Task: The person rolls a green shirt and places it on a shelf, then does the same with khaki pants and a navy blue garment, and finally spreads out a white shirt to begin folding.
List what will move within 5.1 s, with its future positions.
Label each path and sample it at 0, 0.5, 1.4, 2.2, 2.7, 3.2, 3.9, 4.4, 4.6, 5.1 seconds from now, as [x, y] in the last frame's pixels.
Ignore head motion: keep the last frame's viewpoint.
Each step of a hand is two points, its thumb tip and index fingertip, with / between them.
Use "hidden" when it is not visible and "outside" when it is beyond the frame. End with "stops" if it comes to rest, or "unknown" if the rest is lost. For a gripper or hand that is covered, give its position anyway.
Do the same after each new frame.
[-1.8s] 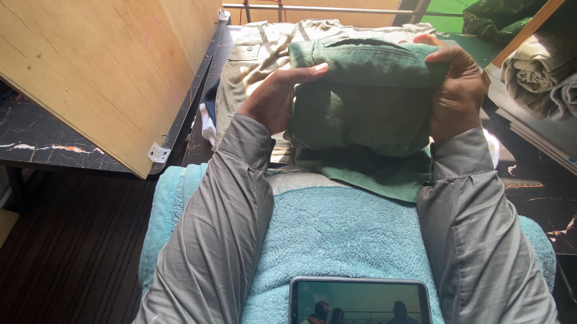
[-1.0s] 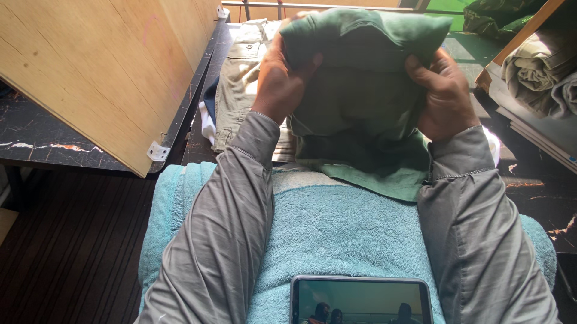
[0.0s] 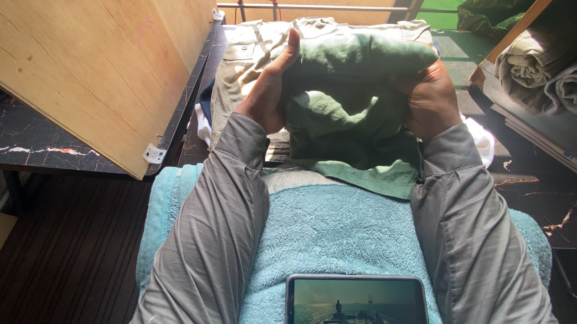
green shirt: [355, 110] [356, 92] [361, 94] [355, 72] [353, 81] [358, 74] [369, 51] [386, 63] [380, 64] [374, 48]
left hand: [288, 34]/[324, 49] [297, 50]/[308, 15] [295, 38]/[325, 46] [290, 46]/[306, 52] [299, 78]/[308, 74] [294, 46]/[313, 55] [304, 79]/[308, 37] [329, 100]/[330, 56] [324, 98]/[320, 53] [310, 39]/[290, 41]
right hand: [388, 74]/[391, 50] [428, 48]/[389, 37] [409, 60]/[404, 45] [440, 53]/[396, 40] [411, 57]/[394, 50] [404, 73]/[411, 30] [435, 35]/[397, 34] [403, 67]/[393, 49] [397, 71]/[389, 49] [390, 63]/[387, 51]

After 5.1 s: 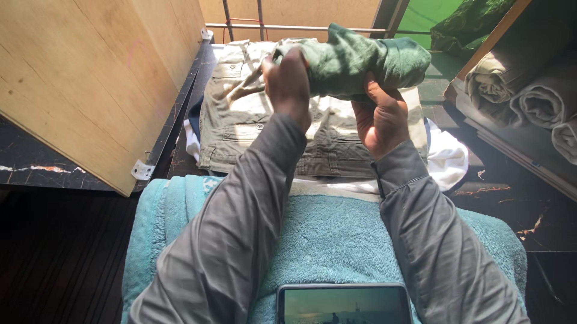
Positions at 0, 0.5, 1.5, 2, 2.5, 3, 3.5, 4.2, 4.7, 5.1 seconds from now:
green shirt: [356, 65] [346, 75] [310, 88] [307, 99] [306, 98] [313, 103] [317, 100] [405, 79] outside outside
left hand: [297, 55]/[278, 57] [296, 75]/[294, 69] [266, 85]/[250, 68] [266, 94]/[264, 82] [270, 99]/[249, 44] [272, 124]/[275, 89] [276, 124]/[280, 83] [366, 109]/[375, 67] outside outside
right hand: [371, 79]/[369, 68] [368, 82]/[365, 77] [342, 105]/[361, 71] [339, 131]/[350, 89] [343, 131]/[334, 89] [348, 133]/[335, 91] [348, 132]/[339, 75] [421, 93]/[407, 53] outside outside

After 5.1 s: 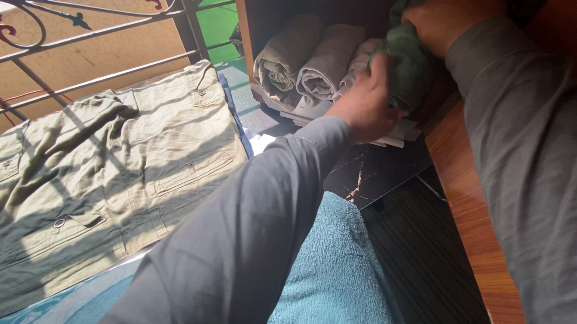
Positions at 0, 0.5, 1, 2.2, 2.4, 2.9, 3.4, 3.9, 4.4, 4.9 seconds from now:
green shirt: [406, 61] [393, 87] [344, 115] hidden hidden hidden hidden hidden hidden hidden
khaki cargo pants: [113, 176] [113, 176] [113, 176] [113, 176] [113, 176] [113, 176] [113, 176] [95, 192] [84, 188] [86, 183]
left hand: [399, 113]/[386, 62] [293, 148]/[298, 117] [146, 205]/[124, 175] [161, 257]/[131, 195] [161, 256]/[131, 195] [159, 255]/[130, 196] [79, 222]/[56, 213] [83, 243]/[71, 236] [79, 217]/[70, 219] [51, 231]/[42, 209]
right hand: [419, 29]/[415, 26] [396, 84]/[399, 74] [246, 121]/[252, 115] [138, 210]/[141, 180] [138, 210]/[141, 181] [135, 210]/[137, 182] [148, 198]/[146, 181] [156, 255]/[136, 230] [148, 212]/[142, 203] [164, 168]/[164, 161]

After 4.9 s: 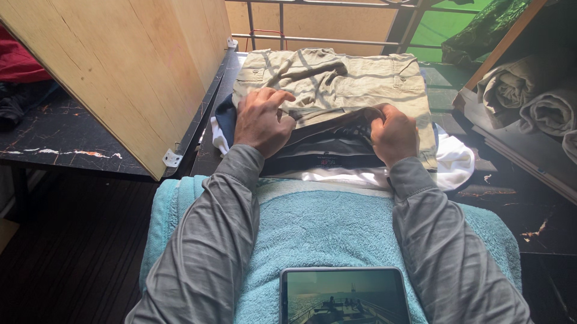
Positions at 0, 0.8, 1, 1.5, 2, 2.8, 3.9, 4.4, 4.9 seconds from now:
khaki cargo pants: [332, 97] [333, 97] [334, 98] [331, 90] [307, 92] [310, 86] [338, 17] [325, 68] [325, 55]
left hand: [287, 120]/[289, 101] [280, 128]/[284, 109] [257, 136]/[282, 112] [259, 93]/[258, 89] [198, 71]/[200, 80] [204, 79]/[203, 88] outside [295, 35]/[289, 43] [341, 40]/[328, 46]
right hand: [372, 116]/[371, 111] [377, 114]/[375, 109] [376, 112]/[377, 113] [363, 123]/[364, 109] [366, 140]/[361, 104] [398, 126]/[387, 92] outside [377, 54]/[373, 56] [353, 47]/[365, 38]

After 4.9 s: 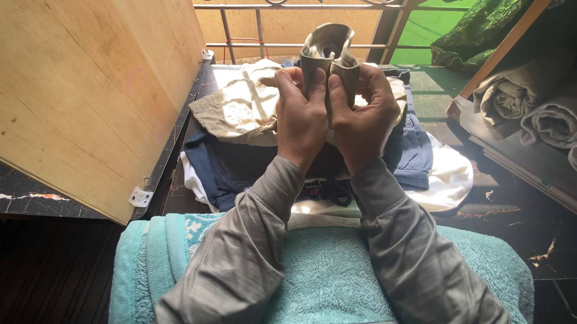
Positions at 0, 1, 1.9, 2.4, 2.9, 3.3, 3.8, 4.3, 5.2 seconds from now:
khaki cargo pants: [302, 86] [313, 70] outside [313, 164] [317, 161] [313, 167] [314, 173] [315, 174] [321, 165]
left hand: [318, 70]/[304, 75] [301, 76]/[298, 47] outside [265, 104]/[271, 93] [269, 117]/[267, 107] [263, 126]/[267, 103] [263, 139]/[273, 122] [269, 125]/[269, 119] [278, 122]/[277, 104]
right hand: [333, 77]/[347, 68] [392, 70]/[410, 24] unknown

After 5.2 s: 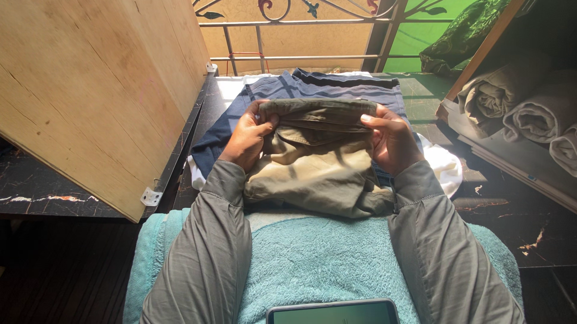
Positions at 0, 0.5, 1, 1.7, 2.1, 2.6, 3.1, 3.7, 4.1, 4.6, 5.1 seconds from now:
khaki cargo pants: [316, 157] [315, 163] [313, 161] [313, 165] [315, 156] [313, 150] [313, 149] [317, 148] [315, 149] [315, 142] [315, 130]
left hand: [276, 121]/[274, 105] [270, 133]/[271, 109] [269, 128]/[274, 117] [276, 125]/[280, 125] [277, 123]/[275, 106] [275, 121]/[270, 98] [272, 126]/[280, 128] [269, 110]/[282, 115] [271, 124]/[275, 120] [273, 133]/[266, 101] [276, 120]/[286, 113]
right hand: [367, 119]/[357, 102] [357, 129]/[357, 109] [359, 135]/[358, 116] [363, 146]/[353, 125] [372, 117]/[369, 99] [359, 115]/[351, 103] [359, 134]/[355, 97] [361, 134]/[362, 96] [356, 127]/[359, 110] [373, 108]/[349, 113] [355, 124]/[353, 100]

